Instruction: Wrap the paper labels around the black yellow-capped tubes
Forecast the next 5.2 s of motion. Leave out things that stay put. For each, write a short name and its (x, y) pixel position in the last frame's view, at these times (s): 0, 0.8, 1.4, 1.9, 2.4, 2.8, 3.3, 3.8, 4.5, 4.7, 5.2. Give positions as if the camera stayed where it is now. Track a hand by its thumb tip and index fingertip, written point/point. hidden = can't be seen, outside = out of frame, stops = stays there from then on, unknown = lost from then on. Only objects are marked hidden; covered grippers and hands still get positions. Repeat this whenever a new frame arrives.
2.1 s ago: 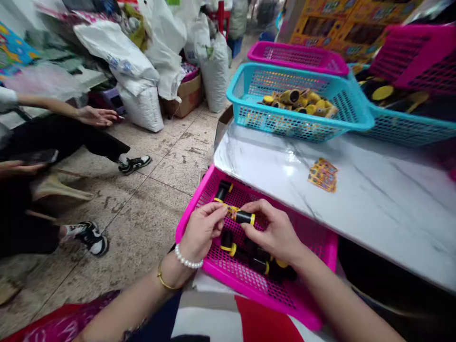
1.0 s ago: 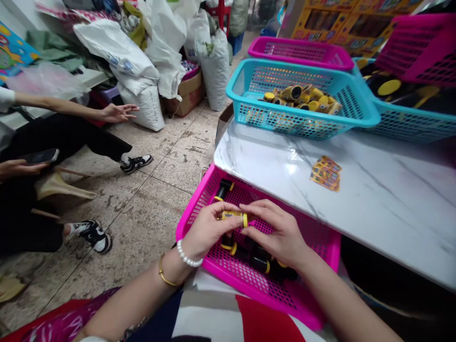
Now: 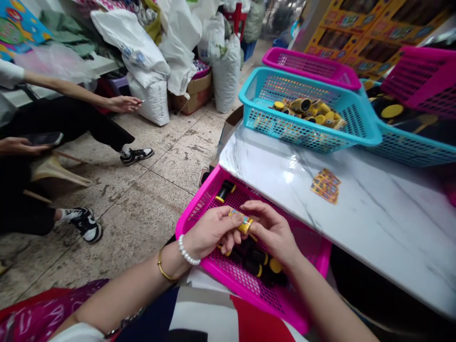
yellow printed paper label: hidden hidden hidden (329, 179) (246, 201) (245, 209) (243, 210) (239, 210) (233, 211) stops
left hand: (247, 214)/(241, 222) (239, 232)/(242, 232) (244, 239)/(246, 225) (246, 233)/(247, 227) (249, 207)/(249, 203) (234, 204)/(234, 202) (234, 210)/(239, 207) (235, 212)/(236, 208) (235, 210)/(234, 211) stops
right hand: (251, 224)/(247, 212) (320, 167)/(322, 151) (250, 249)/(246, 235) (333, 182)/(334, 188) (252, 210)/(250, 210) (244, 207)/(246, 218) (244, 209)/(242, 222) (237, 214)/(240, 225) (248, 250)/(248, 240) (250, 244)/(256, 235) (259, 232)/(253, 215)

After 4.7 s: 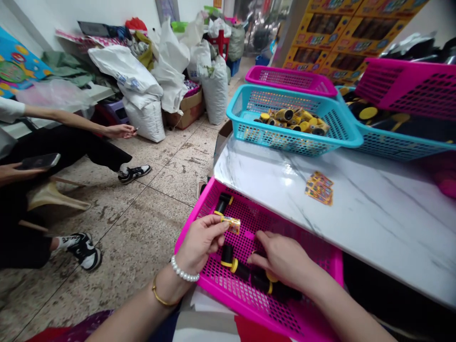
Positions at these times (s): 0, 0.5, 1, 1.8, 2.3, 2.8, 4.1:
yellow printed paper label: (230, 223) (231, 221) (235, 225) (232, 228) (235, 231) (236, 232) (246, 232)
black tube with yellow cap: hidden (255, 236) (254, 226) (245, 232) (238, 232) (238, 232) (248, 234)
left hand: (232, 223)/(231, 224) (232, 221)/(233, 223) (236, 224)/(232, 225) (245, 231)/(242, 224) (246, 236)/(246, 227) (247, 234)/(241, 229) (241, 227)/(248, 240)
right hand: (251, 257)/(257, 246) (258, 244)/(250, 227) (253, 231)/(254, 220) (248, 240)/(244, 223) (246, 240)/(246, 231) (247, 239)/(246, 226) (255, 242)/(250, 235)

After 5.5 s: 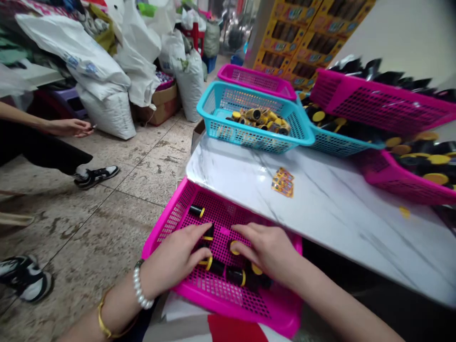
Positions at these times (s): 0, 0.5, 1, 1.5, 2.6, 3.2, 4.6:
yellow printed paper label: hidden (282, 178) (280, 183) (211, 236) (210, 226) (210, 226) (209, 230)
black tube with yellow cap: hidden (236, 248) (236, 248) hidden hidden (237, 227) (224, 232)
left hand: (208, 247)/(214, 222) (217, 248)/(220, 234) (220, 232)/(222, 227) (213, 224)/(212, 218) (210, 228)/(210, 227) (209, 223)/(212, 225) (222, 233)/(219, 225)
right hand: (237, 240)/(234, 227) (284, 183)/(284, 188) (280, 187)/(280, 191) (214, 227)/(222, 242) (215, 232)/(219, 245) (236, 233)/(230, 217) (231, 239)/(225, 214)

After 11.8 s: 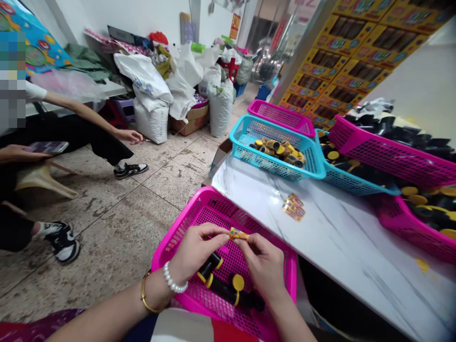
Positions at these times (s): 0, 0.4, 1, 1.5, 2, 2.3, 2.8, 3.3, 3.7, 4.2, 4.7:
yellow printed paper label: (238, 235) (235, 236) (218, 229) (224, 224) (232, 225) (230, 226) (227, 231) (226, 234) (230, 229) (233, 235) (233, 240)
black tube with yellow cap: (238, 283) (238, 283) (239, 273) (239, 227) (246, 228) (241, 229) (240, 232) (236, 236) (234, 229) (235, 235) (233, 241)
left hand: (229, 235)/(232, 234) (231, 236)/(232, 234) (217, 226)/(218, 229) (223, 219)/(220, 224) (230, 221)/(225, 225) (227, 221)/(226, 227) (233, 232)/(232, 230) (238, 240)/(237, 232) (236, 233)/(236, 228) (237, 231)/(232, 240) (236, 225)/(231, 239)
right hand: (238, 239)/(240, 250) (234, 239)/(238, 252) (238, 277)/(234, 271) (239, 231)/(237, 224) (245, 231)/(245, 228) (239, 236)/(240, 227) (242, 239)/(240, 220) (240, 244)/(240, 232) (236, 241)/(239, 232) (242, 241)/(243, 234) (238, 246)/(237, 236)

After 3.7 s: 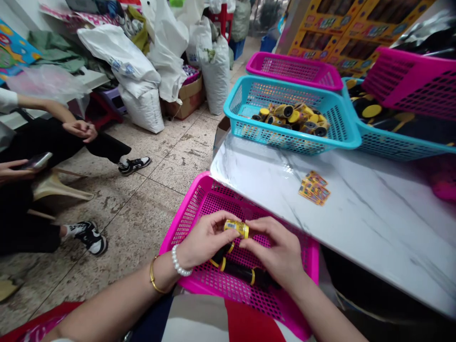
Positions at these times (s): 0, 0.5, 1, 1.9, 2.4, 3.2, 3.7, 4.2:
yellow printed paper label: (234, 228) (237, 236) (238, 242) hidden hidden hidden hidden hidden
black tube with yellow cap: (238, 229) (239, 238) (239, 244) hidden hidden hidden hidden hidden
yellow printed paper label: hidden hidden hidden hidden (310, 188) (311, 187) (231, 234) (234, 234)
left hand: (241, 234)/(241, 226) (242, 233)/(238, 240) (240, 224)/(237, 239) (234, 243)/(238, 242) (230, 232)/(233, 235) (230, 242)/(231, 238) (231, 233)/(231, 237) (221, 228)/(225, 239)
right hand: (242, 241)/(245, 231) (250, 242)/(250, 235) (245, 247)/(242, 238) (343, 125)/(342, 109) (321, 189)/(319, 189) (317, 188)/(316, 192) (236, 238)/(238, 222) (238, 227)/(244, 244)

